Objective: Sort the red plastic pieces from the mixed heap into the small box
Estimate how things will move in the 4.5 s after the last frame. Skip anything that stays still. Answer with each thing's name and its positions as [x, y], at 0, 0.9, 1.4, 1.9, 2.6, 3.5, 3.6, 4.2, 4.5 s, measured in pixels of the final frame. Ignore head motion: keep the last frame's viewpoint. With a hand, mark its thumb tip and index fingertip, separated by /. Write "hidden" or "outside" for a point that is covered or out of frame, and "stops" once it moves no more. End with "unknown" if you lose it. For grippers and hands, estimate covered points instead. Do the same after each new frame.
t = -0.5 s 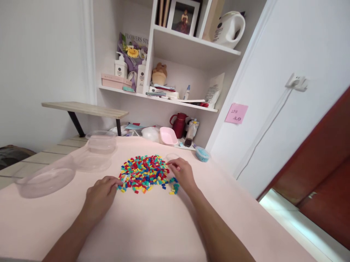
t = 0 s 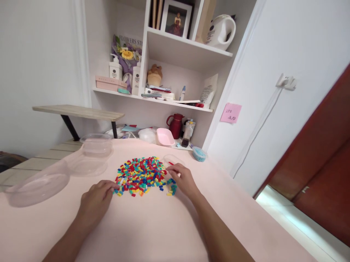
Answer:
right hand: [171, 172]/[166, 170] [177, 178]/[173, 179] [166, 185]/[158, 184] [167, 183]/[159, 181] [165, 185]/[163, 180] [174, 190]/[164, 182] [175, 189]/[164, 182] [169, 189]/[166, 187] [175, 167]/[174, 166]

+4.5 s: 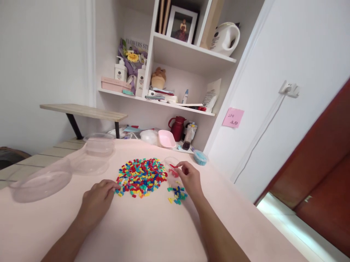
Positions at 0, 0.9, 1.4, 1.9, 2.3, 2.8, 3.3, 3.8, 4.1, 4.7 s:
small red plastic piece: hidden hidden hidden hidden hidden [167, 190] [166, 193] [176, 166] hidden hidden
right hand: [176, 170]/[176, 168] [169, 183]/[163, 183] [170, 182]/[163, 181] [171, 182]/[165, 181] [170, 183]/[163, 182] [173, 187]/[169, 186] [167, 195]/[167, 190] [176, 168]/[175, 167] [177, 170]/[173, 168] [168, 186]/[162, 185]

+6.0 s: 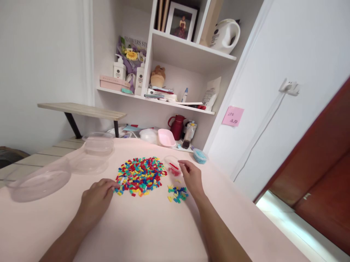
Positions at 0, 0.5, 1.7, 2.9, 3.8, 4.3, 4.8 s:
right hand: [180, 165]/[177, 163] [166, 184]/[159, 183] [165, 185]/[169, 185] [162, 187]/[157, 187] [159, 192]/[157, 190] [181, 164]/[180, 158] [157, 193]/[144, 191]

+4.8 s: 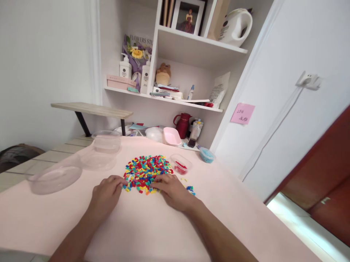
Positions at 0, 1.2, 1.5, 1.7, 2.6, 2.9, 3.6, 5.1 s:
right hand: [164, 191]/[151, 188] [172, 188]/[165, 186] [165, 188]/[164, 187] [165, 186]/[164, 187] [155, 192]/[145, 189] [163, 191]/[157, 197] [155, 202]/[155, 192] [162, 190]/[158, 188]

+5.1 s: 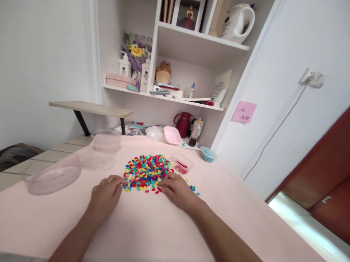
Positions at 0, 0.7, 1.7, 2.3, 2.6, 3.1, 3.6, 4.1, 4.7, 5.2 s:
small red plastic piece: [157, 192] [157, 192] [157, 192] [158, 192] [159, 192] [178, 161] hidden hidden hidden hidden
small red plastic piece: [153, 189] [153, 189] [153, 189] [153, 189] [153, 189] [153, 189] [153, 189] [152, 189] [161, 188] hidden
right hand: [163, 190]/[158, 188] [165, 188]/[162, 185] [168, 180]/[162, 179] [160, 193]/[157, 194] [162, 191]/[158, 192] [180, 165]/[177, 164] [178, 168]/[173, 166] [160, 191]/[152, 191] [166, 189]/[161, 192] [195, 158]/[191, 154]

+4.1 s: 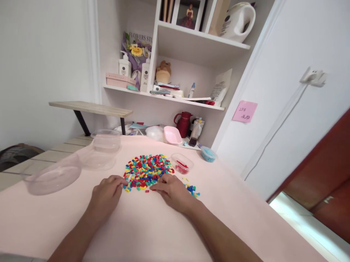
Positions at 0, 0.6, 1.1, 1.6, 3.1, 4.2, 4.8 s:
small red plastic piece: [153, 189] [161, 188] hidden hidden hidden hidden hidden
right hand: [160, 191]/[152, 191] [166, 189]/[161, 192] [196, 157]/[192, 154] [160, 191]/[149, 186] [191, 159]/[187, 152] [157, 193]/[146, 190] [165, 188]/[161, 184]

